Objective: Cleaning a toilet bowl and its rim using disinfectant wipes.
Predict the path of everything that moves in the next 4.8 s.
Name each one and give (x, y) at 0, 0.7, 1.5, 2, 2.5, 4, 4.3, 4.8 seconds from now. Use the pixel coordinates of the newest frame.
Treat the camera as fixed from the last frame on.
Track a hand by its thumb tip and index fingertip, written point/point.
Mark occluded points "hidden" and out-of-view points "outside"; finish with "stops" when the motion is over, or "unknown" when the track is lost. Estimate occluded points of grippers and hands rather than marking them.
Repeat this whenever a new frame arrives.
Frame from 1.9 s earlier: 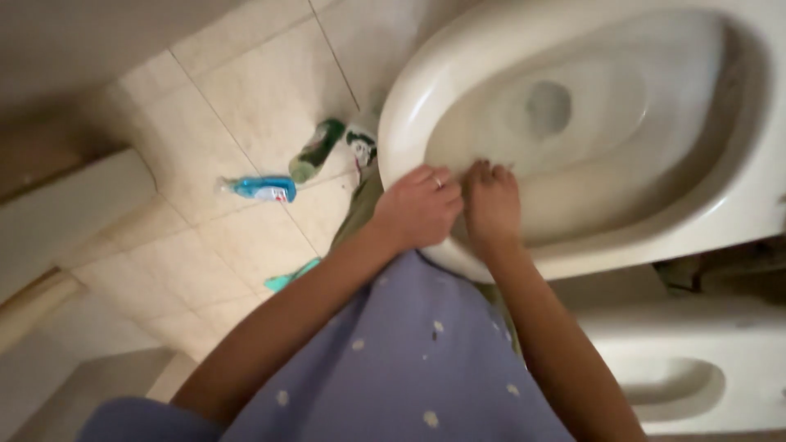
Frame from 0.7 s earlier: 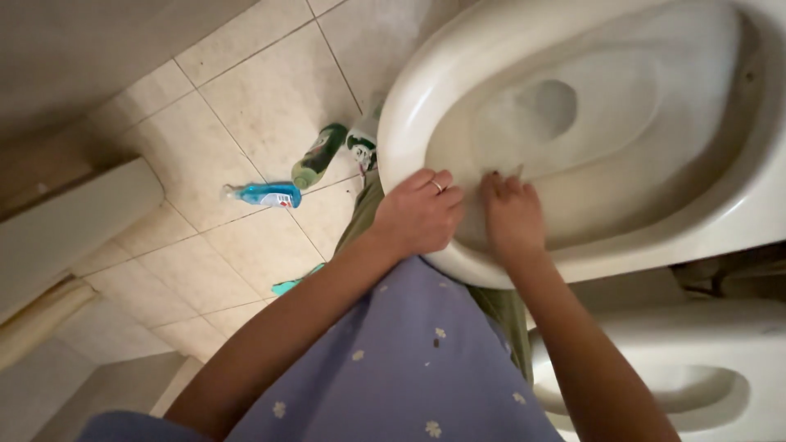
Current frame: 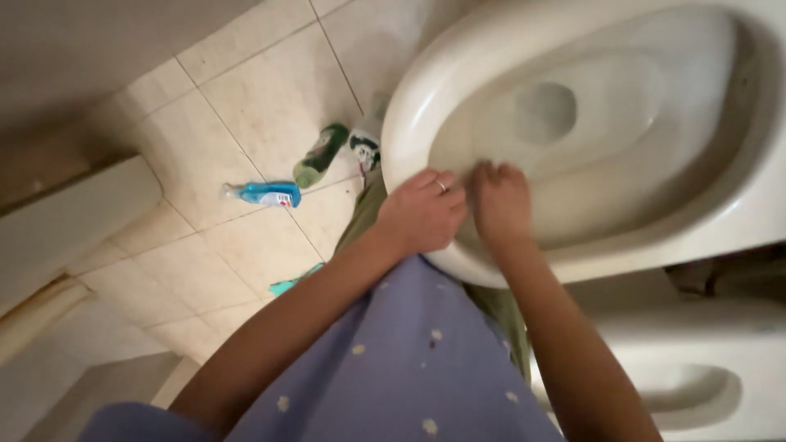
white disinfectant wipe: hidden hidden (495, 166) (514, 177) (537, 190) (525, 164) (573, 165) (505, 160)
left hand: (454, 214)/(453, 207) (458, 220)/(456, 212) (449, 209)/(448, 202) (444, 206)/(441, 200) (441, 183)/(444, 175) (396, 148)/(403, 128) (385, 166)/(392, 147) (360, 149)/(384, 138)
right hand: (476, 188)/(477, 175) (476, 180)/(477, 172) (472, 180)/(477, 167) (476, 177)/(481, 157) (524, 216)/(514, 198) (540, 166)/(536, 154) (589, 168)/(582, 165) (498, 164)/(505, 153)

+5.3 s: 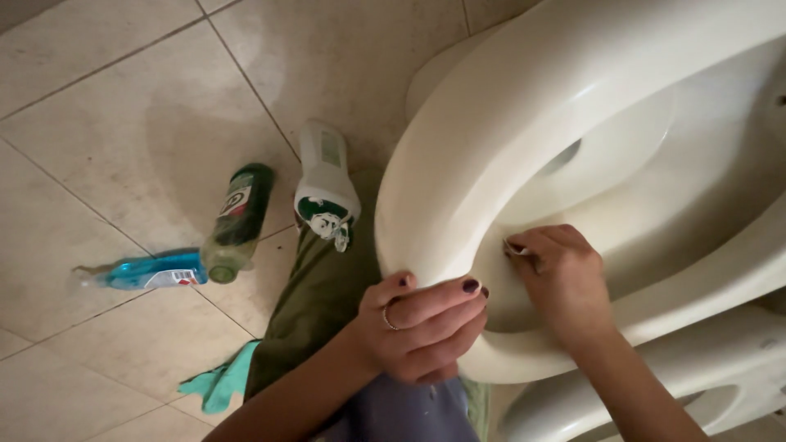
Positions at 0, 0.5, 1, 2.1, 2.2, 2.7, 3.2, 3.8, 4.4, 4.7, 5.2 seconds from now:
white disinfectant wipe: (521, 252) (533, 268) (538, 269) (525, 250) (523, 249) (517, 245) (514, 236) (530, 239) (526, 231) (529, 223) (528, 225)
left hand: (456, 347)/(478, 313) (455, 337)/(479, 310) (458, 340)/(483, 311) (455, 336)/(486, 307) (456, 337)/(486, 308) (458, 334)/(485, 302) (455, 335)/(485, 301) (453, 341)/(488, 306) (459, 339)/(486, 302) stops
right hand: (520, 259)/(515, 240) (529, 258)/(523, 245) (532, 257)/(528, 241) (527, 237)/(517, 224) (525, 235)/(517, 223) (522, 232)/(513, 221) (517, 232)/(511, 217) (523, 225)/(516, 216) (513, 220)/(503, 212) stops

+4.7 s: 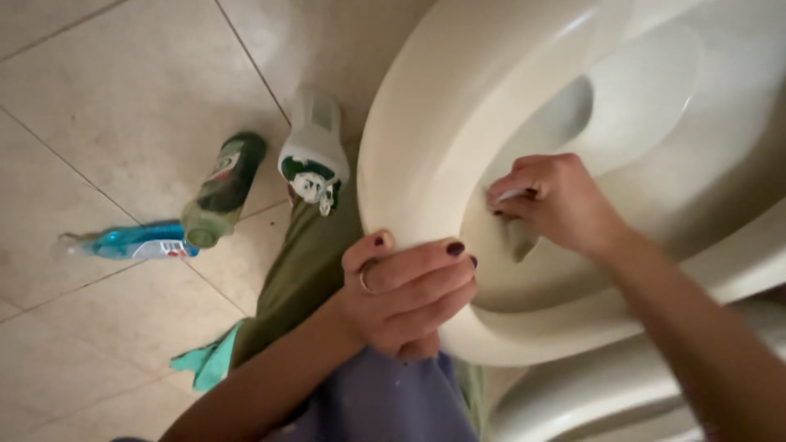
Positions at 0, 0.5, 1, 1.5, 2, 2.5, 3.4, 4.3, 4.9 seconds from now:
white disinfectant wipe: (516, 221) (515, 222) (495, 223) (502, 228) (522, 252) (533, 253) (513, 261) (501, 202) (489, 194)
left hand: (430, 314)/(471, 280) (433, 317)/(472, 284) (432, 327)/(473, 295) (443, 329)/(485, 296) (455, 346)/(501, 317) (459, 354)/(504, 320) (453, 368)/(496, 331) stops
right hand: (502, 213)/(493, 202) (501, 212)/(495, 203) (499, 204)/(495, 193) (494, 214)/(501, 209) (509, 232)/(517, 221) (512, 225)/(516, 216) (509, 230)/(506, 221) (511, 181)/(509, 174) (515, 156)/(516, 153)

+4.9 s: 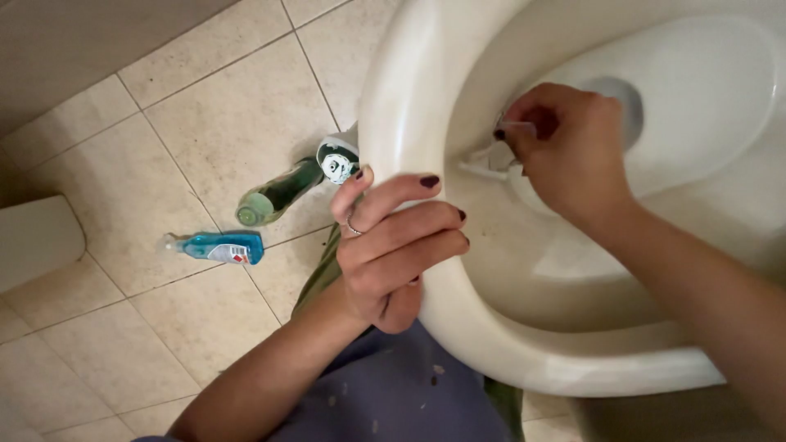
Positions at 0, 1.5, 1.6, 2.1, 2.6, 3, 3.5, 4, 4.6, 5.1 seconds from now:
white disinfectant wipe: (497, 155) (729, 359) (743, 345) (735, 377) (726, 431) outside outside outside outside outside
left hand: (416, 262)/(462, 232) (679, 439)/(671, 308) (641, 380)/(657, 310) (656, 384)/(727, 324) outside/(735, 397) outside/(739, 410) outside (421, 303)/(417, 299) (396, 262)/(387, 256) (400, 264)/(393, 255)
right hand: (517, 113)/(519, 111) outside outside (710, 412)/outside (722, 421)/(755, 402) outside (663, 436)/(737, 423) outside/(765, 230) outside outside

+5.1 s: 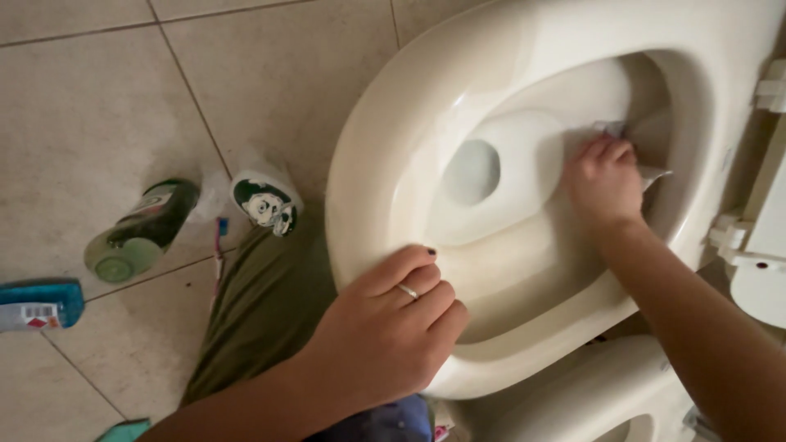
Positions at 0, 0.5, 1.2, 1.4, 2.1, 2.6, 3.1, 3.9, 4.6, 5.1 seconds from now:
white disinfectant wipe: (624, 147) (651, 175) (625, 140) (618, 130) hidden hidden (535, 213) (583, 220) hidden hidden
left hand: (440, 329)/(435, 321) (435, 326)/(429, 321) (440, 320)/(433, 316) (438, 321)/(432, 318) (436, 318)/(434, 310) (435, 317)/(428, 313) (455, 333)/(452, 318) (613, 145)/(628, 118) (580, 161)/(589, 142) (584, 182)/(601, 159)
right hand: (587, 168)/(598, 143) (581, 166)/(593, 136) (590, 158)/(599, 146) (592, 156)/(603, 142) (589, 143)/(601, 122) (591, 139)/(599, 123) (548, 227)/(538, 218) (693, 294)/(707, 290) (675, 265)/(677, 258) (678, 255)/(670, 251)

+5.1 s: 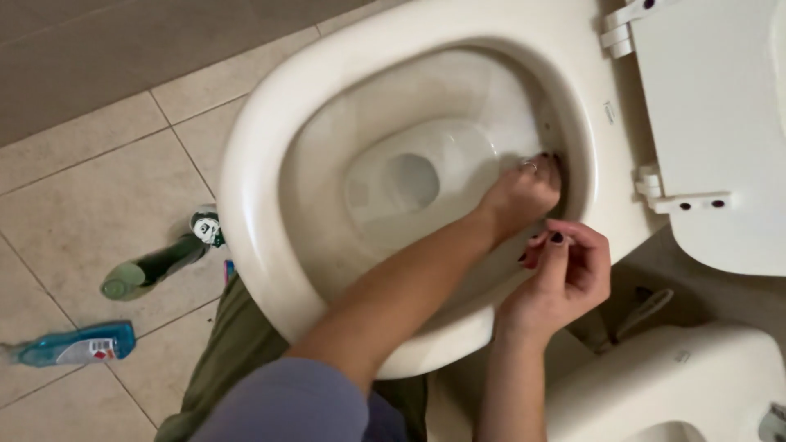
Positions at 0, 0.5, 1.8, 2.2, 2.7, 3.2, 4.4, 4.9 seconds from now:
white disinfectant wipe: hidden (526, 149) hidden (529, 137) (545, 210) (549, 200) (428, 233) (582, 179)
left hand: (540, 184)/(549, 158) (538, 176)/(545, 157) (533, 180)/(539, 160) (529, 156)/(534, 153) (528, 181)/(539, 174) (538, 175)/(542, 172) (332, 244)/(334, 210) (320, 216)/(315, 204)
right hand: (564, 232)/(556, 229) (557, 232)/(553, 227) (566, 241)/(565, 234) (569, 249)/(567, 240) (567, 243)/(562, 236) (567, 241)/(561, 235) (482, 234)/(486, 227) (525, 183)/(533, 163)

